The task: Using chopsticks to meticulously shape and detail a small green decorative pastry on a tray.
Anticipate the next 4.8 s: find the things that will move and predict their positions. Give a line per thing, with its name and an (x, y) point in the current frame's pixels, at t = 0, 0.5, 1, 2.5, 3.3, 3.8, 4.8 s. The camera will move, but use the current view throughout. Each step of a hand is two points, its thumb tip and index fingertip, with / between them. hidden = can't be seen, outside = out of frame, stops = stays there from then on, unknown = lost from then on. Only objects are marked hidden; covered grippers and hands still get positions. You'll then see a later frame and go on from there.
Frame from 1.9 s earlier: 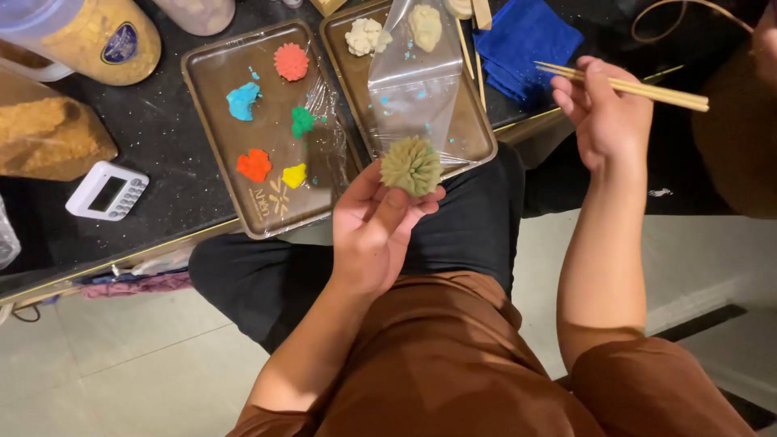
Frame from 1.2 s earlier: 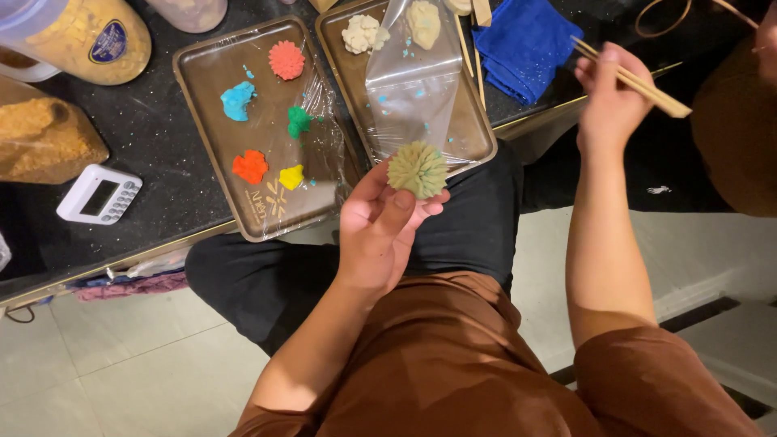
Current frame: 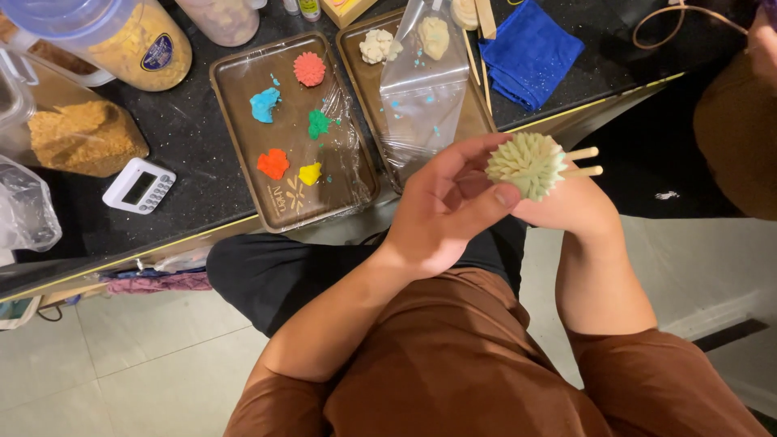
green flower-shaped pastry: (527, 166) (530, 181) (437, 151) (450, 139) (468, 158) (468, 160) (459, 162)
pair of wooden chopsticks: (571, 163) (566, 159) (543, 147) (611, 195) (619, 224) (610, 229) (613, 222)
left hand: (509, 195)/(508, 143) (510, 209)/(515, 155) (418, 180)/(412, 127) (429, 161)/(454, 141) (461, 193)/(470, 152) (462, 200)/(468, 152) (459, 206)/(449, 142)
right hand: (503, 185)/(504, 190) (479, 205)/(456, 170) (492, 132)/(475, 158) (666, 178)/(613, 161) (651, 200)/(594, 186) (638, 208)/(594, 198) (629, 192)/(584, 197)

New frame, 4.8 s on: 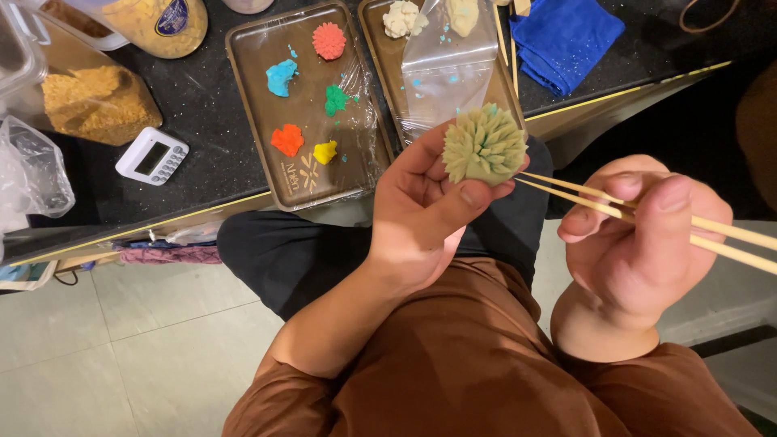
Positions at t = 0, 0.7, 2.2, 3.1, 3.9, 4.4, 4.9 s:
green flower-shaped pastry: (484, 146) (485, 147) (491, 160) (486, 154) (453, 140) (465, 154) (437, 138)
pair of wooden chopsticks: (649, 218) (645, 216) (656, 220) (658, 206) (638, 102) (655, 104) (630, 101)
left hand: (483, 193)/(475, 124) (483, 197)/(473, 126) (487, 209)/(468, 137) (487, 201)/(461, 130) (449, 169)/(445, 125) (441, 172)/(467, 151) (440, 174)/(421, 115)
right hand: (672, 186)/(618, 190) (657, 181)/(606, 188) (673, 178)/(611, 194) (672, 158)/(611, 179) (635, 67)/(619, 74) (662, 67)/(637, 74) (614, 61)/(604, 66)

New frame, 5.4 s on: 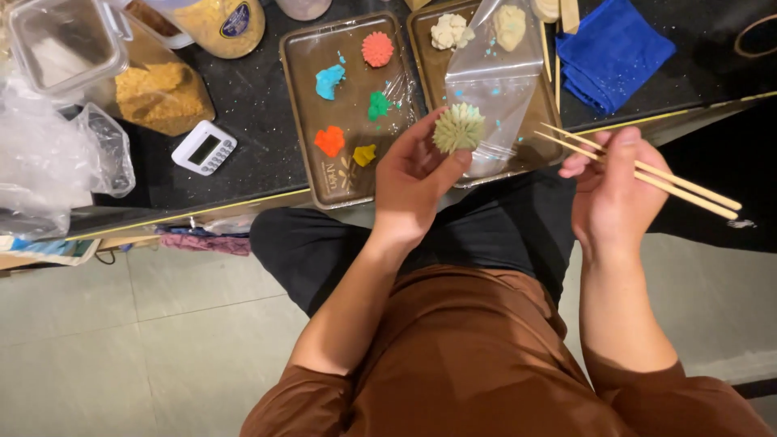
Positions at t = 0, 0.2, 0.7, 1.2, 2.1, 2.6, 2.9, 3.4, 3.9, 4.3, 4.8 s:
green flower-shaped pastry: (459, 129) (456, 124) (456, 119) (489, 129) (509, 164) (510, 176) (509, 177) (511, 181) stops
pair of wooden chopsticks: (637, 169) (624, 175) (620, 175) (639, 183) (671, 191) (666, 198) (663, 199) (669, 211) stops
left hand: (463, 155)/(444, 112) (467, 145)/(447, 112) (470, 135)/(449, 106) (470, 137)/(473, 129) (481, 153)/(521, 134) (480, 165)/(525, 147) stops
right hand: (629, 130)/(598, 139) (614, 138)/(582, 149) (617, 138)/(583, 147) (648, 147)/(599, 146) (681, 158)/(625, 162) (687, 171)/(633, 178) (674, 171)/(627, 178) (676, 191)/(631, 183) (697, 187)/(644, 193) (685, 185)/(619, 192) (682, 183)/(622, 199)

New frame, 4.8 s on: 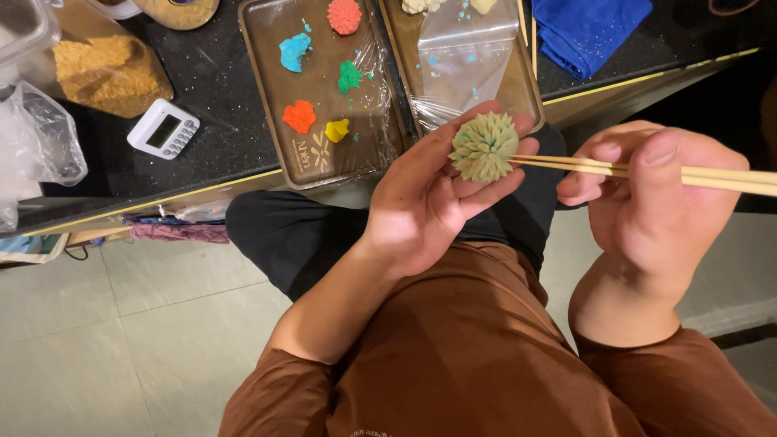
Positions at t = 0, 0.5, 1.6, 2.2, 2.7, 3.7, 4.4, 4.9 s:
green flower-shaped pastry: (484, 147) (486, 150) (494, 169) (496, 169) (489, 163) (486, 155) (452, 145) (455, 152)
pair of wooden chopsticks: (646, 172) (638, 168) (645, 189) (647, 192) (645, 194) (646, 185) (654, 72) (657, 86)
left hand: (448, 131)/(497, 108) (452, 139)/(498, 109) (459, 152)/(513, 130) (460, 157)/(510, 131) (455, 151)/(499, 126) (454, 144)/(495, 120) (425, 135)/(458, 123) (429, 138)/(466, 127)
right hand: (656, 135)/(596, 158) (652, 130)/(592, 159) (693, 149)/(605, 177) (703, 146)/(615, 180) (649, 152)/(616, 178) (672, 137)/(613, 166) (648, 41)/(630, 50) (636, 55)/(632, 51)

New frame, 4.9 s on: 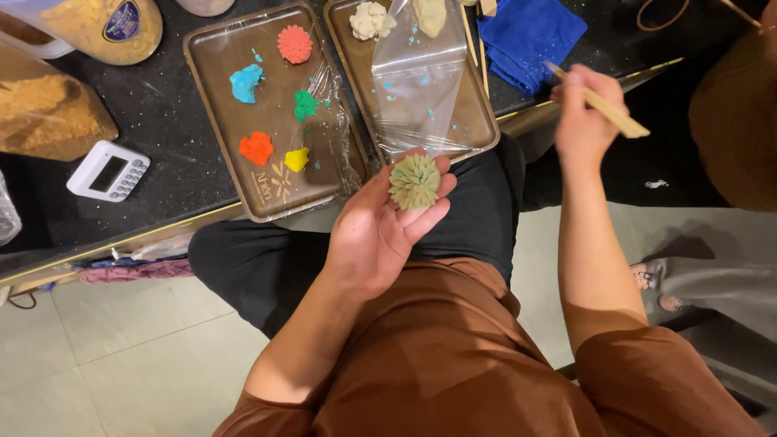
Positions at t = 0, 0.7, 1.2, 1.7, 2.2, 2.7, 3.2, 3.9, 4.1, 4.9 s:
green flower-shaped pastry: (414, 182) (468, 192) (477, 217) (498, 255) (424, 201) (456, 186) (395, 171) (392, 181) (397, 183) (421, 156)
pair of wooden chopsticks: (597, 102) (517, 168) (514, 174) (493, 197) (519, 175) (495, 188) (514, 146) (497, 118) (500, 117) (625, 166)
left hand: (387, 171)/(422, 156) (432, 188)/(474, 170) (445, 202)/(489, 186) (478, 231)/(522, 222) (391, 188)/(444, 166) (427, 167)/(480, 154) (364, 158)/(415, 136) (364, 170)/(405, 152) (371, 172)/(413, 156) (385, 150)/(433, 133)
right hand: (576, 75)/(572, 71) (443, 201)/(447, 192) (459, 207)/(450, 205) (447, 225)/(450, 230) (460, 180)/(456, 212) (436, 191)/(441, 212) (458, 158)/(459, 169) (463, 124)/(461, 126) (464, 123)/(461, 129) (600, 129)/(572, 141)

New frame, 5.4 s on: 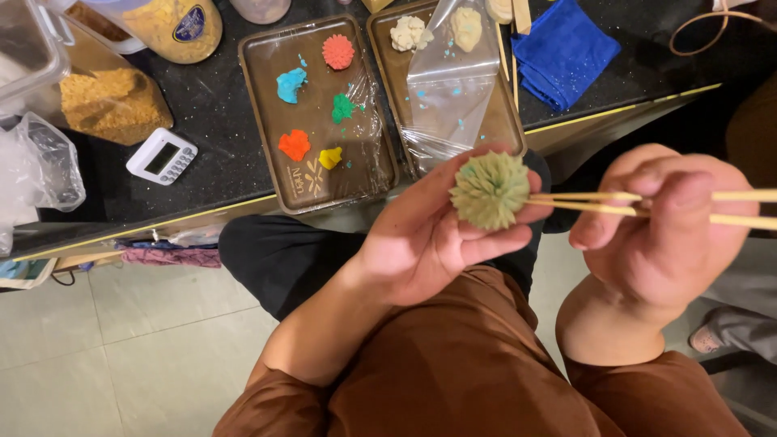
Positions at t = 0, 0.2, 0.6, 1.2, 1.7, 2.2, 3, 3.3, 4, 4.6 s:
green flower-shaped pastry: (490, 191) (498, 195) (500, 200) (497, 202) (495, 203) (493, 205) (492, 202) (494, 203) (494, 207) (487, 210)
pair of wooden chopsticks: (656, 205) (662, 217) (660, 226) (646, 222) (646, 220) (645, 223) (643, 218) (643, 217) (643, 214) (636, 222)
left hand: (455, 164)/(503, 153) (461, 171)/(510, 161) (463, 172)/(515, 166) (460, 173)/(512, 167) (459, 173)/(511, 170) (458, 174)/(512, 173) (459, 182)/(507, 167) (461, 182)/(508, 170) (462, 183)/(511, 173) (454, 185)/(503, 178)
right hand: (685, 177)/(636, 180) (732, 199)/(660, 202) (727, 211)/(663, 207) (702, 207)/(646, 203) (691, 208)/(638, 198) (685, 212)/(633, 204) (679, 200)/(631, 196) (686, 192)/(634, 196) (659, 184)/(625, 233) (648, 191)/(600, 224)

